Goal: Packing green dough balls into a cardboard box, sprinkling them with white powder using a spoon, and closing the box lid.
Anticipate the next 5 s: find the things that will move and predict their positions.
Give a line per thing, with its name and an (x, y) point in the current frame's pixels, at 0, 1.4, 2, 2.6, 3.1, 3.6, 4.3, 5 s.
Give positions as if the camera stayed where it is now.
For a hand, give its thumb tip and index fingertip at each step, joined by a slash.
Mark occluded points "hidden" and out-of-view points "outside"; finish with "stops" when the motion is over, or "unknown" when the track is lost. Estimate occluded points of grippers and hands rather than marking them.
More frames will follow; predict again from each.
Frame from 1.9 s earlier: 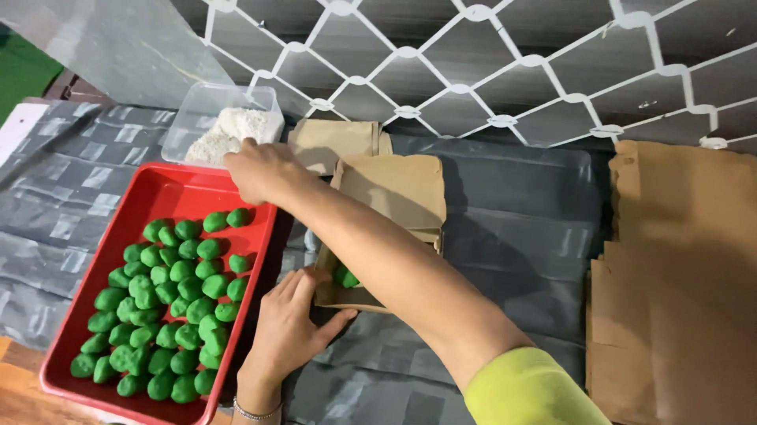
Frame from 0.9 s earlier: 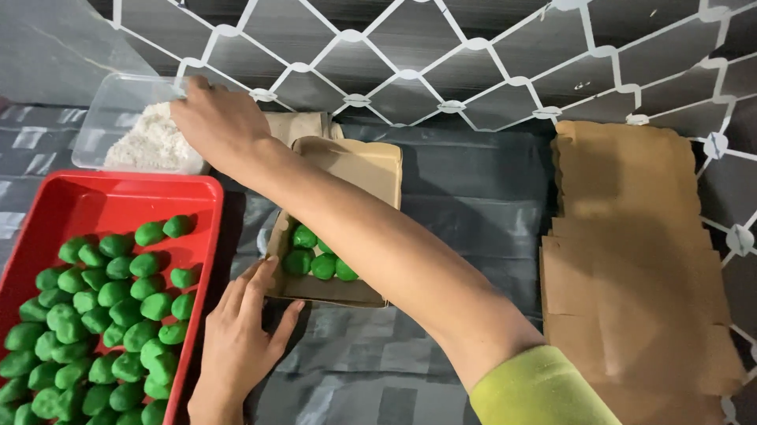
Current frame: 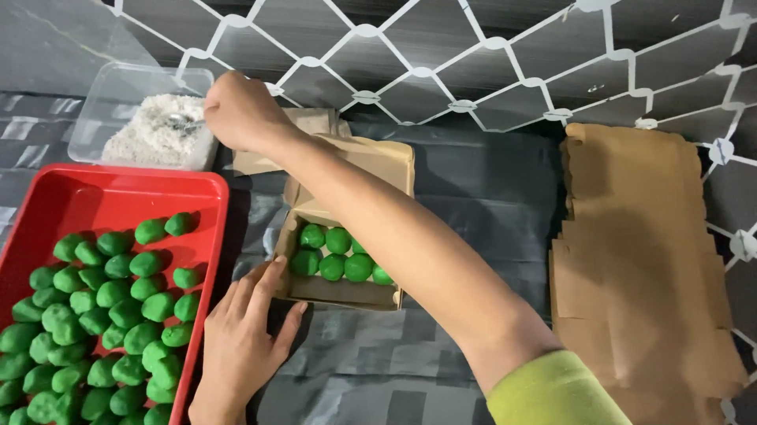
metal spoon: (195, 119) (224, 133) (364, 253) (359, 278) (346, 303) (347, 299) (322, 190) (187, 111)
left hand: (302, 301)/(281, 258) (304, 303)/(286, 271) (255, 295)/(249, 280) (284, 305)/(283, 280) (287, 304)/(279, 276) (298, 305)/(280, 276) (325, 318)/(269, 256) (325, 314)/(270, 256)
right hand: (222, 118)/(230, 127) (287, 115)/(281, 139) (422, 230)/(407, 247) (400, 262)/(394, 278) (405, 313)/(382, 307) (398, 307)/(386, 301) (384, 179)/(377, 192) (234, 109)/(229, 130)

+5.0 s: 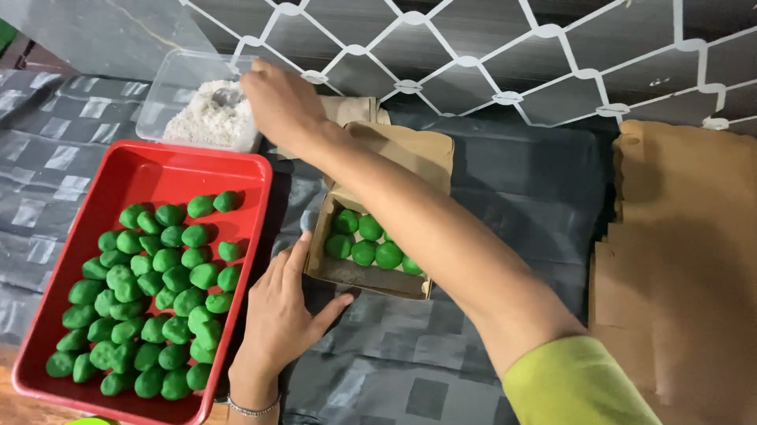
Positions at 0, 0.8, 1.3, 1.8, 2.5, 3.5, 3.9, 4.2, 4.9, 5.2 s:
metal spoon: (237, 94) (258, 87) (257, 87) (263, 89) (380, 186) (420, 292) (422, 306) (426, 302) (416, 269) (356, 149)
left hand: (351, 295)/(303, 234) (349, 295)/(302, 235) (347, 296)/(303, 236) (345, 295)/(310, 237) (345, 292)/(309, 244) (343, 291)/(307, 238) (339, 288)/(306, 239) (338, 300)/(318, 249) (333, 295)/(307, 246) (335, 291)/(296, 237)
right hand: (278, 94)/(273, 114) (303, 81)/(294, 102) (302, 81)/(284, 94) (307, 80)/(288, 90) (445, 164)/(428, 174) (454, 307)/(452, 302) (465, 336)/(448, 322) (465, 327)/(455, 319) (465, 280)/(453, 279) (403, 132)/(388, 139)

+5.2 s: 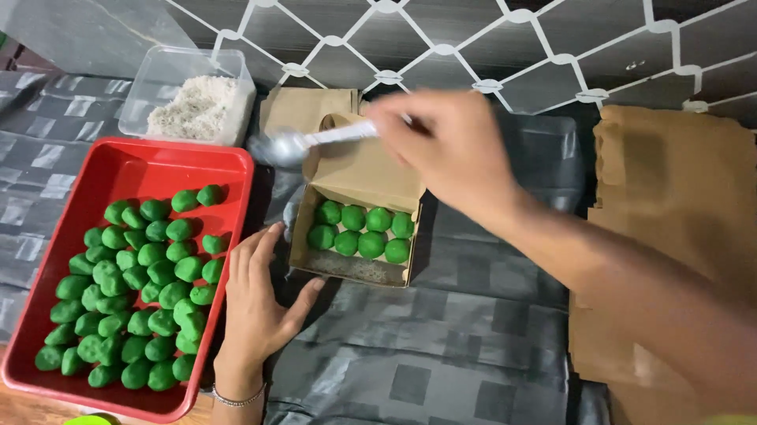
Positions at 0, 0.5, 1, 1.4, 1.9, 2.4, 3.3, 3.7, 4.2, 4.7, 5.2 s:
metal spoon: (329, 136) (262, 111) (219, 95) (224, 85) (228, 93) (245, 78) (250, 78) (277, 88) (408, 217) (419, 248) (411, 279)
right hand: (373, 117)/(361, 125) (233, 69)/(238, 77) (244, 77)/(232, 91) (256, 66)/(246, 80) (255, 71)/(255, 96) (272, 64)/(262, 81) (275, 63)/(265, 73) (326, 69)/(315, 74) (472, 199)/(455, 200) (474, 235)/(462, 229) (463, 305)/(444, 285)

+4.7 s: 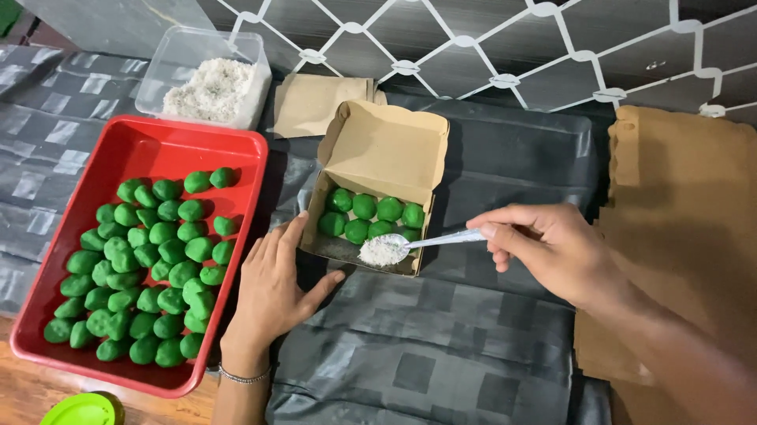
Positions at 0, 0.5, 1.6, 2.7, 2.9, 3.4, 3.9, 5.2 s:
metal spoon: (433, 241) (426, 269) (428, 283) (242, 87) (234, 99) stops
brown cardboard box with lid: (377, 192) (377, 192) (377, 192) (377, 192) (377, 192) (385, 201) (495, 223) (492, 240)
left hand: (343, 273)/(305, 213) (339, 272)/(303, 216) (335, 270)/(305, 216) (329, 262)/(321, 227) (327, 260)/(315, 225) (336, 272)/(317, 221) (377, 254)/(373, 215) (418, 204)/(433, 202)
right hand: (489, 230)/(477, 224) (479, 297)/(461, 277) (490, 323)/(465, 307) (246, 90)/(242, 82) (277, 127)/(270, 113) (456, 253)/(443, 254) (574, 279)/(551, 265) (565, 231)/(572, 237)

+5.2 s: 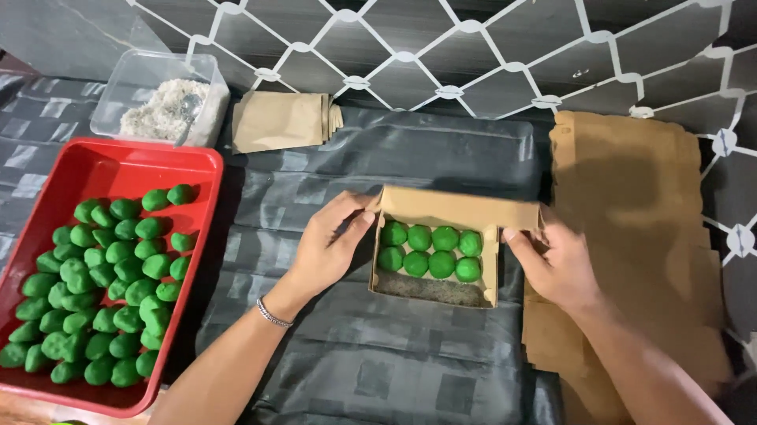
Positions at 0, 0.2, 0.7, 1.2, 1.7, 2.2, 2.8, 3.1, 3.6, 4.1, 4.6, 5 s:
brown cardboard box with lid: (441, 242) (443, 231) (442, 256) (440, 260) (429, 228) (429, 227) (435, 221) (436, 219) (437, 219) (436, 216) stops
left hand: (368, 211)/(383, 208) (369, 206)/(378, 206) (367, 228)/(381, 214) (377, 312)/(372, 239) (372, 262)/(379, 209) (368, 261)/(380, 206) (381, 260)/(385, 203) (386, 259)/(393, 221) (379, 250)/(389, 219) (377, 244)/(386, 218) (379, 248)/(386, 222) (379, 249)/(388, 224)
right hand: (510, 230)/(517, 236) (500, 222)/(515, 245) (499, 236)/(494, 226) (510, 247)/(491, 225) (490, 275)/(478, 216) (482, 276)/(478, 219) (491, 259)/(484, 216) (490, 256)/(485, 219) (498, 258)/(488, 226) (494, 262)/(488, 222) (497, 254)/(492, 221) (487, 260)/(483, 221)

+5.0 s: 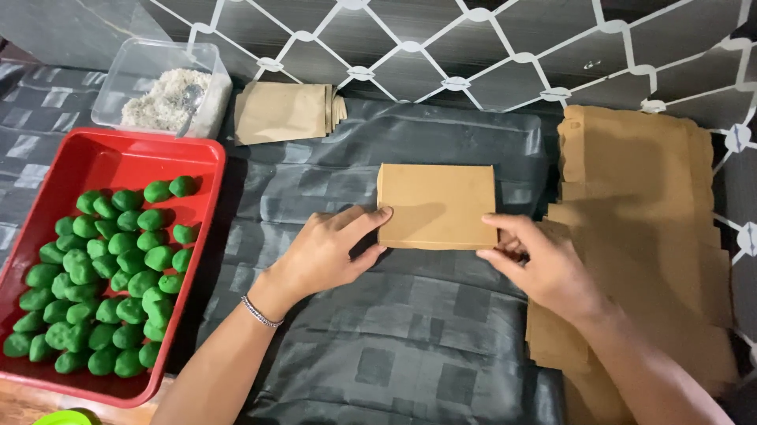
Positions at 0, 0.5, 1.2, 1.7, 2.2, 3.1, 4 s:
brown cardboard box with lid: (436, 207) (435, 206) (430, 199) (433, 198) (431, 199) (430, 202) (419, 185)
left hand: (381, 243)/(390, 217) (407, 260)/(418, 221) (399, 235)/(401, 189) (402, 241)/(367, 157) (380, 211)/(366, 172) (388, 241)/(374, 190) (360, 202)/(357, 162)
right hand: (490, 254)/(487, 215) (468, 268)/(461, 232) (404, 243)/(397, 169) (464, 244)/(498, 155) (444, 259)/(490, 172) (455, 253)/(485, 178) (463, 256)/(489, 183)

